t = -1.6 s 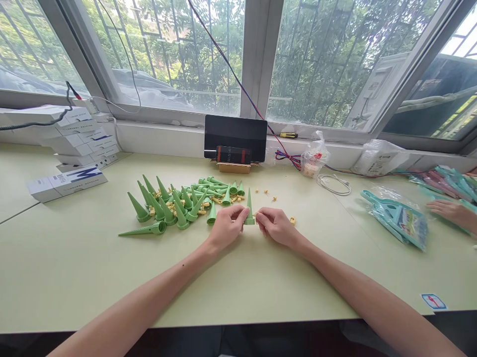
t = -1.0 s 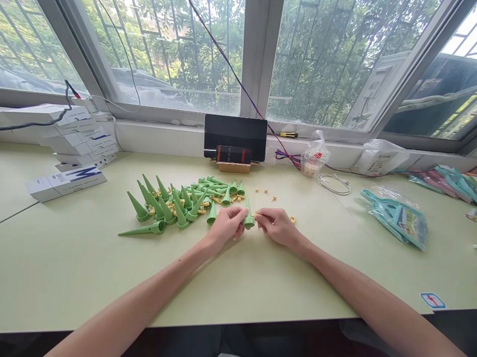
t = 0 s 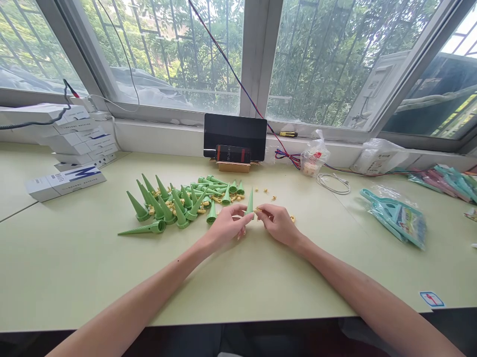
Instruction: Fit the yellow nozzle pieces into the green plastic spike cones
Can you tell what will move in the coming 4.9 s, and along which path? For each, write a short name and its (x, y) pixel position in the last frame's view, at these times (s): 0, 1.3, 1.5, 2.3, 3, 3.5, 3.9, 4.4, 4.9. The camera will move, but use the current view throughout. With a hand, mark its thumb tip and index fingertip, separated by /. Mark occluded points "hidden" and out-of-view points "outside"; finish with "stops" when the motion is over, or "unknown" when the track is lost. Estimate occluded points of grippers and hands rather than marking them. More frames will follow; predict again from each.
left hand: (256, 215)/(251, 212) (255, 219)/(257, 213) (254, 219)/(257, 211) (256, 221)/(262, 216) (258, 222)/(258, 227) (257, 222)/(260, 219) (258, 222)/(257, 225) (258, 223)/(258, 225) (257, 221)/(262, 216)
right hand: (257, 211)/(257, 219) (258, 209)/(263, 225) stops

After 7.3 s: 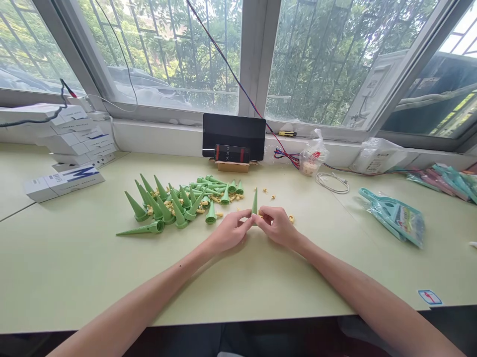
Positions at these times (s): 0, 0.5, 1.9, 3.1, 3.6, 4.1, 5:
green plastic spike cone: (255, 205) (251, 210) (248, 224) stops
yellow nozzle piece: (259, 216) hidden (255, 225) stops
left hand: (257, 218)/(256, 228) (256, 222)/(253, 211) (240, 213)/(246, 210) (238, 215)/(240, 217) (237, 214)/(239, 218) (251, 212)/(252, 215) (253, 215)/(252, 218)
right hand: (254, 217)/(269, 224) (257, 210)/(269, 223) (259, 206)/(257, 212) (256, 208)/(254, 214) (257, 208)/(255, 213) (255, 212)/(252, 216) (257, 210)/(260, 223)

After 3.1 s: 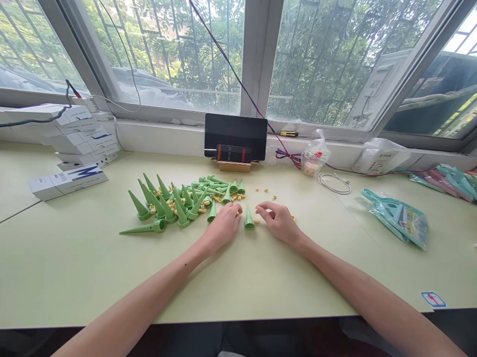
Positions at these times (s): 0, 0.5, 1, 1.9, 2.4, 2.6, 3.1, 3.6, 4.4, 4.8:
yellow nozzle piece: hidden hidden (252, 211) (257, 212) (258, 211) (258, 211) (256, 210) (256, 210) (258, 209) (262, 204)
left hand: (239, 215)/(242, 217) (239, 214)/(240, 218) (252, 212)/(254, 214) (254, 215)/(254, 218) (254, 214)/(255, 216) (254, 213)/(255, 216) (251, 210)/(252, 216) (253, 210)/(251, 217) (246, 208)/(249, 206) (254, 215)/(252, 217)
right hand: (258, 208)/(256, 214) (259, 208)/(257, 213) (257, 211)/(253, 216) (259, 210)/(262, 223) (261, 207)/(262, 221) (262, 206)/(263, 220) (260, 207)/(255, 211) (258, 210)/(256, 212) (261, 206)/(260, 213) (265, 202)/(264, 206)

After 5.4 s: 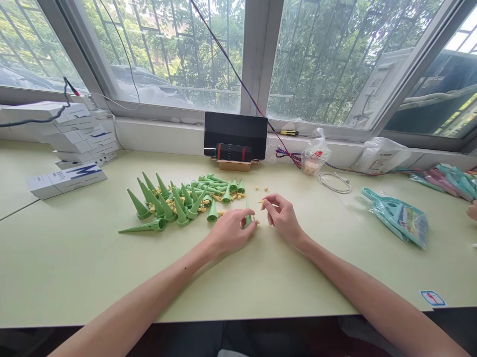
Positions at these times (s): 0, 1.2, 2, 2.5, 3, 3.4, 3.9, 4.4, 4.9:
green plastic spike cone: (248, 217) (243, 207) (245, 210) (244, 207) (246, 203) (246, 207) stops
yellow nozzle piece: (262, 202) (254, 207) stops
left hand: (257, 221)/(257, 217) (246, 213)/(250, 205) (247, 210)/(253, 200) (247, 209)/(240, 183) (252, 210)/(251, 208) (252, 216)/(252, 196) (251, 216)/(252, 200) stops
right hand: (265, 201)/(264, 204) (261, 205)/(260, 208) (259, 207)/(257, 210) (258, 209)/(256, 212) (257, 211)/(256, 211) (257, 210)/(256, 211) (256, 210)/(256, 212) (257, 209)/(258, 217) (258, 208)/(266, 221)

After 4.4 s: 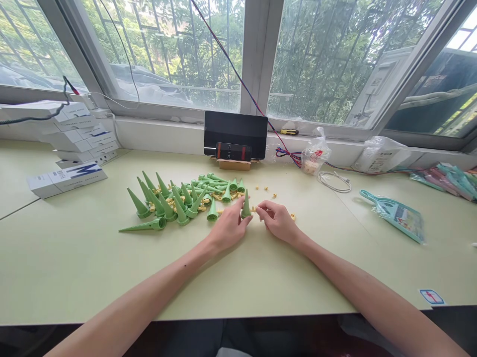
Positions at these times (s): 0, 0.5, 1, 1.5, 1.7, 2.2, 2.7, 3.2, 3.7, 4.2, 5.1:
right hand: (257, 208)/(257, 216) (257, 207)/(266, 220) (257, 207)/(262, 219) (258, 207)/(263, 219) (258, 206)/(262, 220) (256, 211)/(255, 213) (257, 208)/(261, 220) (257, 207)/(261, 222) (254, 213)/(269, 223) (254, 213)/(266, 225) (255, 210)/(264, 226)

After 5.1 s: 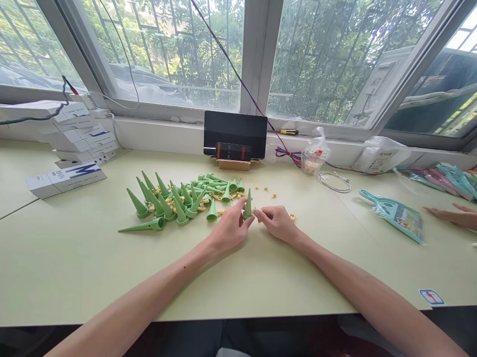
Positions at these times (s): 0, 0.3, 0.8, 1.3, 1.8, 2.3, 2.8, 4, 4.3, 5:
left hand: (254, 217)/(254, 205) (253, 215)/(252, 203) (253, 217)/(254, 206) (253, 216)/(252, 205) (254, 218)/(254, 208) (255, 213)/(251, 213) (256, 216)/(255, 216) stops
right hand: (255, 210)/(264, 226) (255, 212)/(255, 211) (256, 210)/(259, 221) (255, 212)/(255, 211) (257, 208)/(260, 223) (256, 212)/(255, 209) (257, 210)/(263, 223) (256, 212)/(260, 222) (255, 214)/(255, 215) (255, 214)/(257, 219)

